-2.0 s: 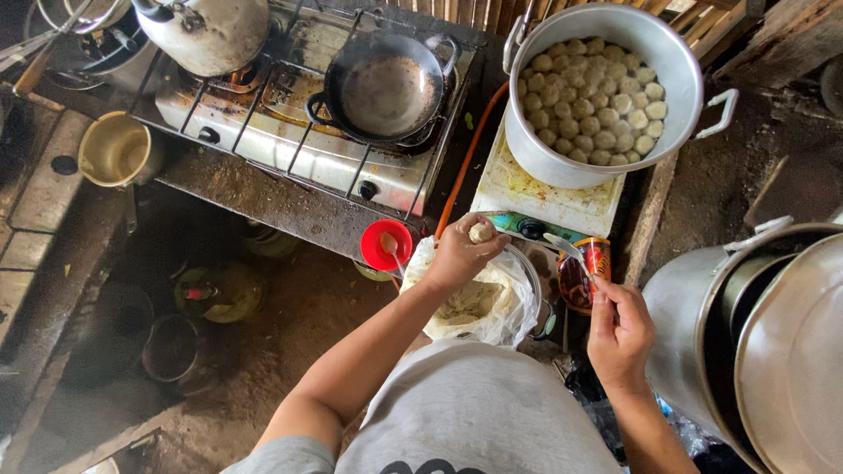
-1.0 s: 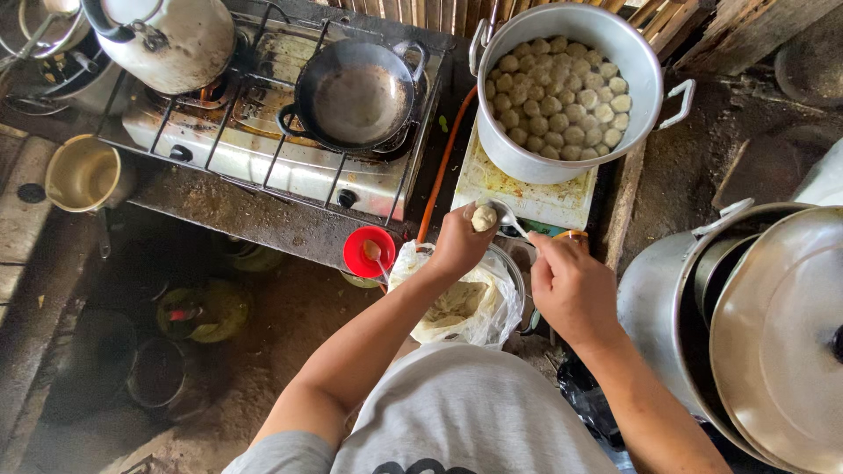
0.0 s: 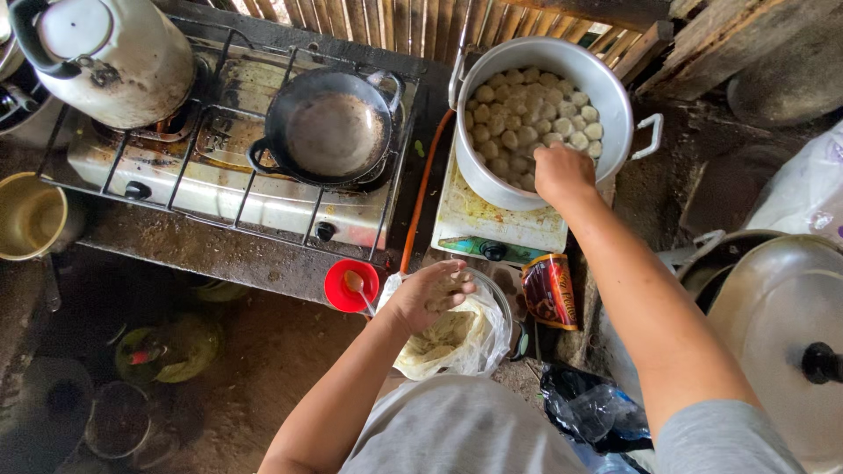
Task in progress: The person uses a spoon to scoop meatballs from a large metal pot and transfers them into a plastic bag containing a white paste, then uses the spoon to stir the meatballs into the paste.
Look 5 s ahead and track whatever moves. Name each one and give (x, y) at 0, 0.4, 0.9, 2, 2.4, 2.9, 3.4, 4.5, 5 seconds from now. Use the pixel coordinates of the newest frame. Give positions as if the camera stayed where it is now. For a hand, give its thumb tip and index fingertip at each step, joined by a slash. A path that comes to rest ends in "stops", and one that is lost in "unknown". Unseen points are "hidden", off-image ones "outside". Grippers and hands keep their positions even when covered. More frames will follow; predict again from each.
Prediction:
metal spoon: (541, 147) (543, 141) (547, 261) (579, 294) (557, 305) (553, 309) (547, 293) (600, 294) (594, 301)
pale meatball: (448, 287) (445, 272) (467, 243) (532, 283) (519, 277) (508, 278) (496, 267) (492, 280) (492, 282)
left hand: (449, 261)/(462, 263) (443, 241)/(454, 246) (459, 217)/(474, 221) (523, 255)/(549, 263) (508, 253)/(540, 253) (498, 251)/(529, 254) (486, 241)/(512, 243) (462, 243)/(504, 271) (513, 277)/(507, 276)
right hand: (553, 171)/(543, 167) (568, 167)/(560, 154) (574, 283)/(564, 272) (588, 345)/(594, 322) (568, 343)/(570, 318) (587, 347)/(578, 326) (575, 327)/(569, 308) (622, 340)/(620, 317) (614, 339)/(611, 319)

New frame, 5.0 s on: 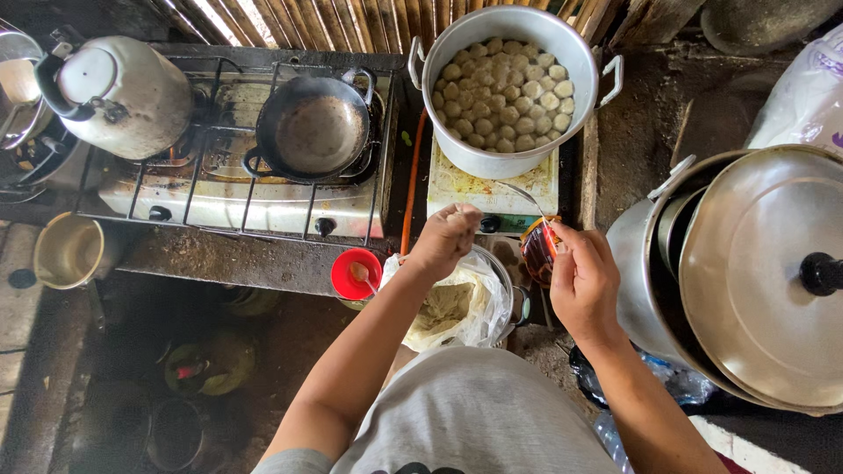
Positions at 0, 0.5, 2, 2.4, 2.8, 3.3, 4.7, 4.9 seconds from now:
metal spoon: (541, 213) (518, 220) (509, 125) (499, 114) (548, 70) (554, 31) hidden hidden
left hand: (477, 216)/(473, 217) (486, 228)/(471, 229) (415, 250)/(404, 259) (409, 246)/(399, 255) (413, 243)/(404, 251) (407, 237)/(399, 247) stops
right hand: (566, 246)/(559, 225) (546, 245)/(535, 227) (525, 127)/(518, 126) (525, 119)/(513, 118) (568, 87)/(569, 73) (571, 43)/(576, 31) (563, 92)/(573, 96) (567, 108)/(572, 113)

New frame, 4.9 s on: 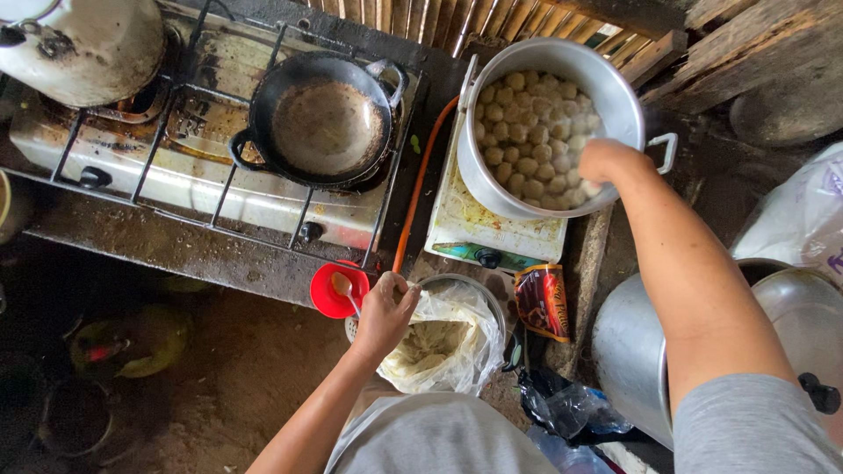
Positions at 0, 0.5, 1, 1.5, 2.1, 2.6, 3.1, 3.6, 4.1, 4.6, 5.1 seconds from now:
metal spoon: hidden (564, 153) (592, 91) (579, 91) (560, 91) (544, 121) (530, 149) hidden hidden hidden hidden
right hand: (595, 169)/(596, 173) (588, 161)/(584, 164) (613, 98)/(619, 95) (563, 114)/(558, 109) (602, 110)/(598, 106) (544, 101)/(536, 95) (567, 146)/(559, 147) (606, 105)/(605, 96) (567, 150)/(552, 150) (636, 98)/(638, 95) (598, 165)/(596, 166)

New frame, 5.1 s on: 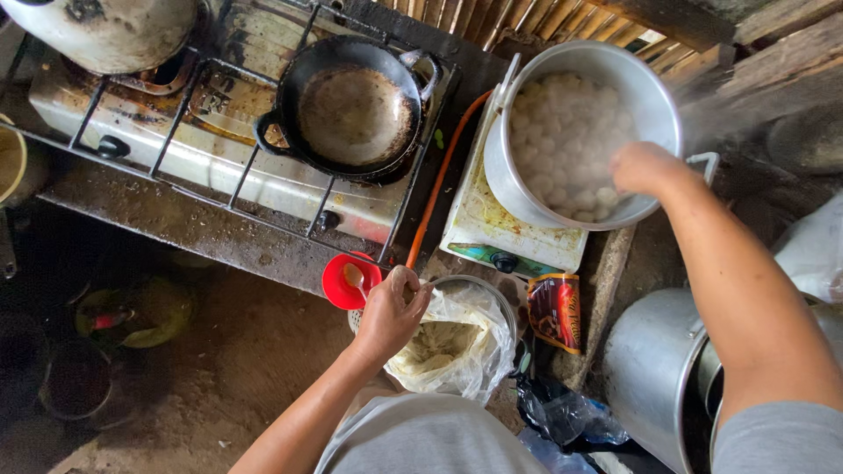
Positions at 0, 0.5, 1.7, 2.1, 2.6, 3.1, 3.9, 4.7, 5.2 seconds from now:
metal spoon: hidden (647, 148) hidden (590, 167) (622, 188) (624, 246) (483, 345) (493, 342) (541, 343)
plastic bag of white paste: (448, 342) (448, 342) (448, 342) (448, 342) (448, 342) (448, 342) (440, 345) (420, 343) (429, 350)
left hand: (431, 287)/(412, 289) (432, 292)/(415, 294) (421, 300)/(405, 299) (422, 302)/(405, 303) (433, 303)/(414, 304) (429, 309)/(414, 311) (423, 344)/(417, 318) (392, 322)/(378, 298) (405, 307)/(393, 302)
right hand: (626, 178)/(624, 179) (673, 158)/(679, 152) (657, 141)/(664, 144) (600, 176)/(594, 169) (646, 223)/(647, 212) (639, 286)/(636, 278) (478, 371)/(494, 364) (474, 366)/(476, 372) (503, 366)/(506, 371)

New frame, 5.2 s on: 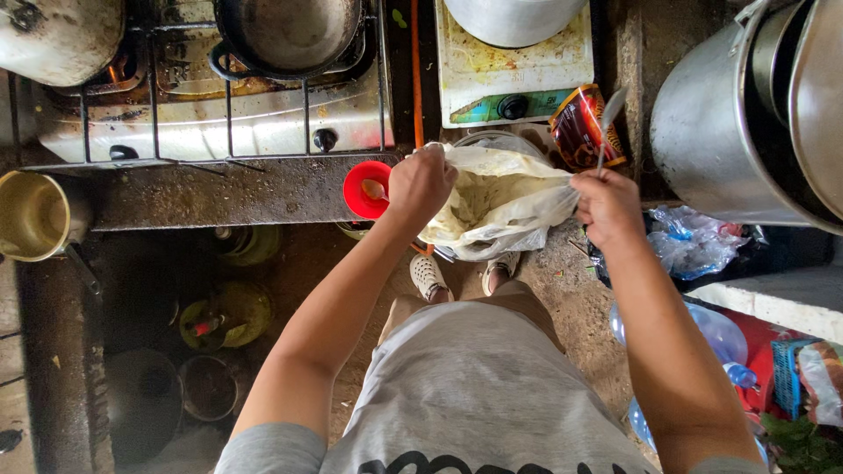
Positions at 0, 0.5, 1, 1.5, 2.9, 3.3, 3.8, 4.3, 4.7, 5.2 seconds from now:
metal spoon: (605, 136) (638, 143) (595, 140) (589, 174) (504, 190) (478, 191) (485, 186) (489, 179) (527, 200) (521, 197)
left hand: (453, 168)/(439, 169) (452, 170)/(435, 175) (434, 157)/(423, 160) (426, 192)/(394, 173) (444, 181)/(429, 186) (433, 174)/(429, 183) (443, 182)/(428, 170) (434, 167)/(419, 167) (428, 153)/(462, 169) (483, 220)/(481, 215)
right hand: (574, 182)/(579, 184) (603, 187)/(611, 189) (583, 167)/(584, 173) (589, 202)/(595, 211) (522, 201)/(523, 193) (495, 196)/(495, 193) (497, 190)/(495, 186) (504, 188)/(505, 183) (546, 210)/(546, 209) (540, 212)/(536, 219)

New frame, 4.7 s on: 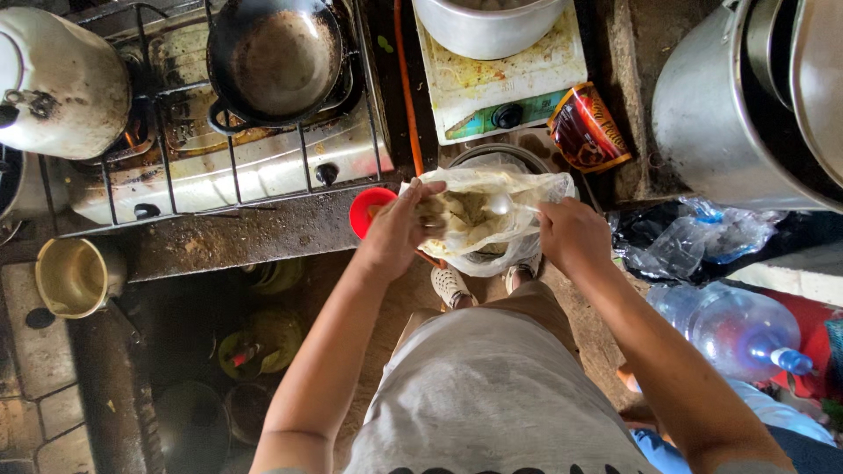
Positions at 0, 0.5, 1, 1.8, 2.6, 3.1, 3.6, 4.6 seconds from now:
metal spoon: (522, 207) (517, 203) hidden hidden hidden (544, 191) (498, 199) (511, 227)
plastic bag of white paste: (485, 217) (483, 212) (485, 213) (488, 210) (494, 208) (494, 208) (485, 205) (499, 203)
left hand: (412, 179)/(449, 188) (481, 232)/(480, 227) (477, 250)/(475, 235) (454, 197)/(458, 160) (454, 166)/(449, 155) (461, 159)/(460, 159) (442, 217)/(437, 202) (430, 181)/(475, 184)
right hand: (542, 214)/(542, 213) (538, 215)/(535, 223) (544, 235)/(542, 238) (555, 183)/(547, 182) (580, 189)/(576, 189) (564, 197)/(565, 196) (518, 204)/(510, 208) (530, 241)/(533, 237)

